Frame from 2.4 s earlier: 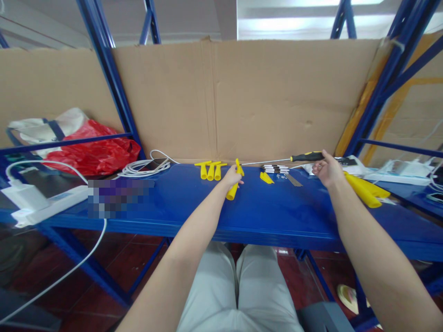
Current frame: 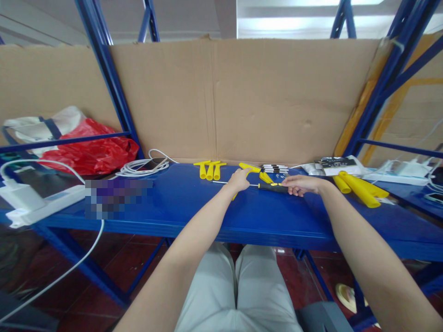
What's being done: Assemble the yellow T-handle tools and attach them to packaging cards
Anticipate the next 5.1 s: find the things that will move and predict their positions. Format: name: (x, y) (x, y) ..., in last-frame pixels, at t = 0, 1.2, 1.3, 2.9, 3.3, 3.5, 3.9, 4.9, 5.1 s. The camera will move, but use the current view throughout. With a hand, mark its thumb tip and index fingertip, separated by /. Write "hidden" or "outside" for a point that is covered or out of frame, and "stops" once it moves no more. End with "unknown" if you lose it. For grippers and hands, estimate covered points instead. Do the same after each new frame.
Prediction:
yellow T-handle tool: (242, 178) (241, 181) (241, 182) (245, 181) (245, 180) (243, 180) (240, 176) (235, 172) (233, 170)
black and white packaging card: hidden hidden hidden hidden (271, 168) (267, 154) (262, 149) (261, 160) (264, 159)

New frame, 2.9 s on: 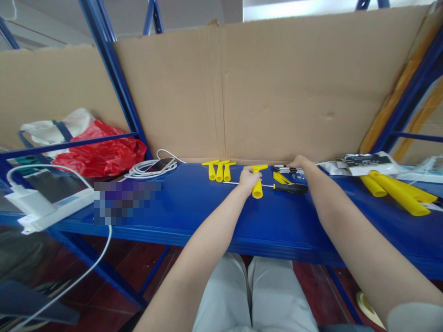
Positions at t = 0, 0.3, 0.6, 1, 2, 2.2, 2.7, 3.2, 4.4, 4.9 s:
yellow T-handle tool: (258, 182) (257, 181) (256, 180) (252, 176) (246, 172) (244, 170) (240, 167) (255, 171) (282, 185) (284, 186)
black and white packaging card: hidden (284, 166) (280, 152) (278, 146) (277, 159) (280, 157) (281, 159) (263, 166) (267, 160) (269, 160)
left hand: (261, 175)/(255, 168) (261, 176)/(255, 168) (261, 174)/(255, 166) (255, 169)/(251, 163) (237, 163)/(235, 160) (233, 159)/(230, 160) (227, 158)/(226, 159) (242, 159)/(244, 157) (249, 154)/(264, 156) (261, 157)/(262, 158)

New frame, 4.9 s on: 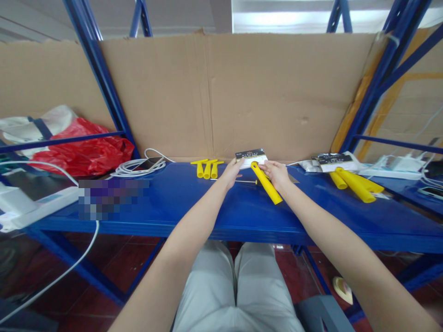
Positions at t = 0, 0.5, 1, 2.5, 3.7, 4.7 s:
yellow T-handle tool: (264, 182) (264, 183) (261, 185) (275, 177) (330, 181) (335, 187)
black and white packaging card: (251, 159) (250, 161) (243, 164) (271, 148) (310, 168) (310, 170)
left hand: (244, 156)/(246, 157) (244, 160)/(243, 161) (240, 163)/(238, 161) (235, 161)/(232, 157) (238, 168)/(236, 162) (222, 174)/(218, 165)
right hand: (262, 161)/(264, 162) (257, 162)/(267, 165) (247, 176)/(254, 166) (266, 167)/(261, 158) (316, 179)/(313, 177) (316, 177)/(314, 175)

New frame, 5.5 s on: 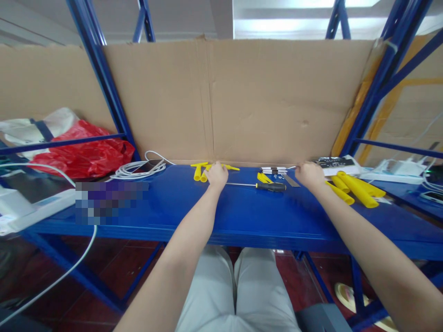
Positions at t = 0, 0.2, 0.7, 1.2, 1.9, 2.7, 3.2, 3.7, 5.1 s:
yellow T-handle tool: (223, 168) (228, 167) (252, 163) (260, 171) (237, 177) (234, 178) stops
left hand: (223, 166)/(221, 165) (220, 161)/(221, 161) (236, 157)/(239, 157) (256, 183)/(255, 177) (247, 173)/(245, 169) (245, 175)/(242, 173) stops
right hand: (299, 168)/(297, 169) (285, 158)/(281, 159) (278, 160)/(272, 162) (276, 162)/(276, 160) (257, 173)/(252, 171) (284, 175)/(295, 177) (284, 178)/(292, 178) (287, 177)/(292, 178) unknown

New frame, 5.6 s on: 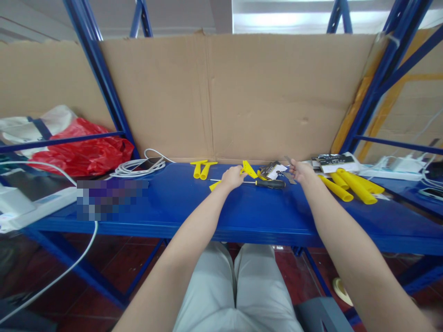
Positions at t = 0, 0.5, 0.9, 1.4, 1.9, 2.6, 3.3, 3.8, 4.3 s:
metal scraper blade: hidden (282, 165) (261, 163) (254, 169) (258, 166) (255, 166) (254, 168) (256, 168) (266, 172)
left hand: (245, 174)/(243, 172) (245, 174)/(243, 172) (245, 174)/(244, 172) (246, 174)/(245, 172) (248, 172)/(247, 171) (249, 173)/(248, 172) (249, 175)/(253, 165) (250, 174)/(255, 167) (256, 177)/(263, 171)

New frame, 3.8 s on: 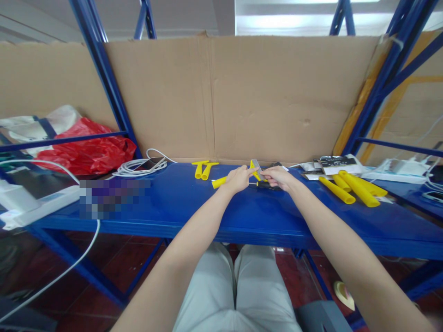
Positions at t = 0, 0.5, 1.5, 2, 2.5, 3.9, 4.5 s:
metal scraper blade: (258, 169) (268, 173) (259, 167) (257, 165) (257, 165) (256, 171) (259, 176)
left hand: (251, 175)/(256, 168) (258, 178)/(264, 173) (250, 171)/(256, 165) (247, 169)/(254, 163) (248, 169)/(254, 163) (248, 175)/(254, 169) (252, 179)/(258, 175)

